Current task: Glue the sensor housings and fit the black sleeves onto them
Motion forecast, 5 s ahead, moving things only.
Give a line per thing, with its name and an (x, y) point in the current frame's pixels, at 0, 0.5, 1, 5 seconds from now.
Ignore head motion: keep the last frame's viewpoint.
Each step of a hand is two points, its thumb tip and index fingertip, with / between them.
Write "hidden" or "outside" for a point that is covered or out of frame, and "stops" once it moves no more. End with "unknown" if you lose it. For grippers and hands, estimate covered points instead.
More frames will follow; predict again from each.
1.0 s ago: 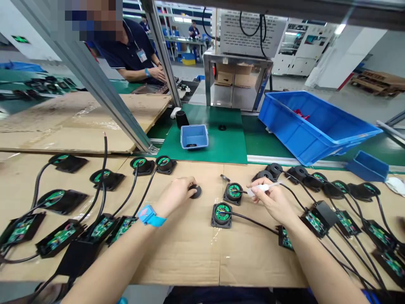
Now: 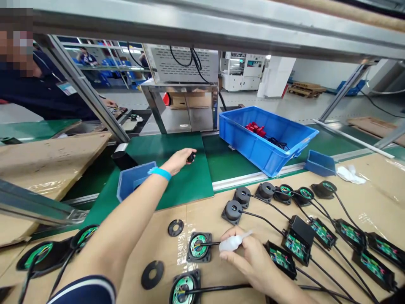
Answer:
white glue bottle with long nozzle: (232, 243) (232, 254) (232, 253) outside
black notched ring cap: (191, 157) (151, 251) outside hidden
black sensor housing with cable: (185, 290) (185, 290) (185, 290) outside
left hand: (199, 152)/(198, 152) (126, 243)/(156, 238) outside outside
right hand: (221, 254)/(222, 249) (220, 264)/(221, 261) (221, 263)/(223, 259) outside

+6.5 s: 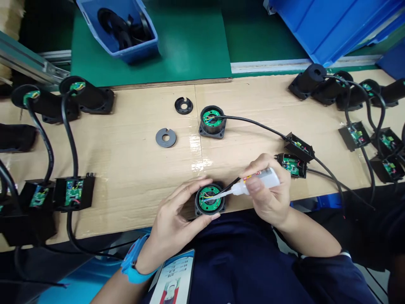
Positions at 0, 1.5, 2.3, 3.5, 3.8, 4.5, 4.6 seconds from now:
white glue bottle with long nozzle: (256, 182) (286, 99) (263, 114) (264, 128) (270, 102) (246, 94) (246, 96)
black sensor housing with cable: (209, 200) (211, 185) stops
black sensor housing with cable: (213, 122) (211, 116) (199, 135) (199, 139) (202, 141) (210, 143) (210, 143)
left hand: (215, 211)/(212, 182) (219, 136)/(201, 107) (204, 144)/(207, 117) (206, 144)/(205, 121) (210, 147)/(208, 121) (217, 155)/(214, 126) (217, 156)/(214, 126)
right hand: (244, 182)/(242, 179) (298, 63)/(277, 105) (252, 106)/(249, 115) (247, 128)/(248, 121) (273, 82)/(261, 106) (230, 76)/(239, 105) (230, 77)/(238, 106)

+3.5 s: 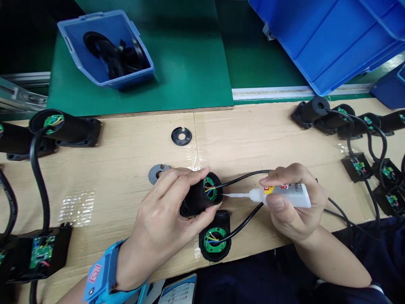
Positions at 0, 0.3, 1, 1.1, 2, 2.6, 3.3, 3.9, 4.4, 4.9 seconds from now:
white glue bottle with long nozzle: (282, 196) (288, 167) (254, 160) (254, 161) (268, 124) (202, 72) (202, 76) stops
black notched ring cap: (159, 175) (159, 175) (159, 175) (159, 175) (159, 175) (160, 175) (210, 233) (223, 247) (221, 237) (218, 240)
black sensor housing with cable: (203, 193) (206, 193) (215, 190) (215, 190) (212, 179) stops
left hand: (210, 195)/(209, 170) (214, 197)/(213, 171) (222, 205)/(219, 171) (222, 206)/(219, 171) (182, 185)/(176, 148) (171, 185)/(159, 170) (223, 262)/(205, 215) (227, 271)/(232, 235) (223, 263)/(230, 228) (226, 280)/(227, 228)
right hand: (264, 200)/(263, 184) (295, 153)/(275, 164) (247, 150)/(251, 165) (247, 151)/(250, 165) (271, 117)/(262, 111) (197, 75)/(215, 53) (248, 235)/(250, 229) (247, 233)/(250, 225) (241, 276)/(238, 269) (224, 274)/(223, 258)

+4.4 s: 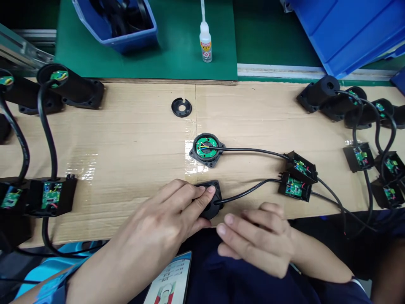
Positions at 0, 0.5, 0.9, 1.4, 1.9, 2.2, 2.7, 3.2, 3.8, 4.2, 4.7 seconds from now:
black notched ring cap: (182, 107) (182, 107) (182, 107) (182, 107) (182, 107) (182, 107) (182, 107) (170, 129) (162, 121) stops
left hand: (206, 219)/(217, 192) (209, 238)/(214, 193) (201, 215)/(211, 194) (196, 234)/(197, 213) (194, 209)/(192, 184) (194, 183)/(195, 174) (175, 116)/(168, 89) (165, 116)/(168, 113) (202, 167)/(206, 152) (175, 142)/(174, 111) (175, 134)/(178, 115)
right hand: (223, 236)/(220, 228) (207, 232)/(209, 220) (209, 230)/(209, 219) (210, 231)/(210, 220) (211, 229)/(210, 220) (211, 228)/(210, 220) (211, 227)/(210, 220) (210, 229)/(209, 218) (208, 231)/(209, 219) stops

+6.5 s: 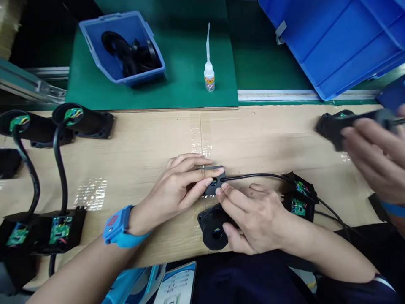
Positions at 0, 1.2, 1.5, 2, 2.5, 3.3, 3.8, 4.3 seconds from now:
black notched ring cap: (216, 233) (216, 233) (216, 233) (218, 231) (217, 225) (215, 223) (215, 222) hidden
black notched ring cap: (213, 182) (222, 182) (220, 184) (218, 182) (217, 183) (212, 181) stops
black sensor housing with cable: (214, 227) (214, 227) (214, 227) (215, 225) (214, 221) (213, 219) (212, 218) (212, 222)
left hand: (210, 181)/(223, 172) (215, 196)/(224, 192) (211, 193)/(221, 191) (207, 246)/(216, 242) (209, 237)/(221, 238) unknown
right hand: (231, 209)/(234, 188) (233, 217)/(225, 206) (233, 215)/(224, 202) (233, 209)/(219, 199) (233, 213)/(219, 200) (224, 219)/(215, 194) (226, 216)/(215, 194) (221, 220)/(214, 194)

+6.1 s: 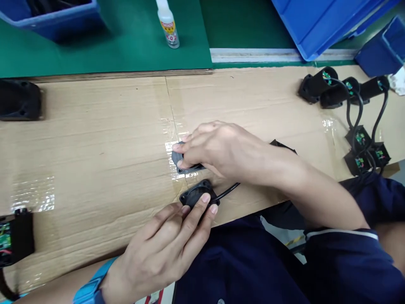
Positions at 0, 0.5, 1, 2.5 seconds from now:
left hand: (195, 226)/(213, 209) (199, 222)/(215, 210) (203, 216)/(214, 208) (192, 207)/(210, 206)

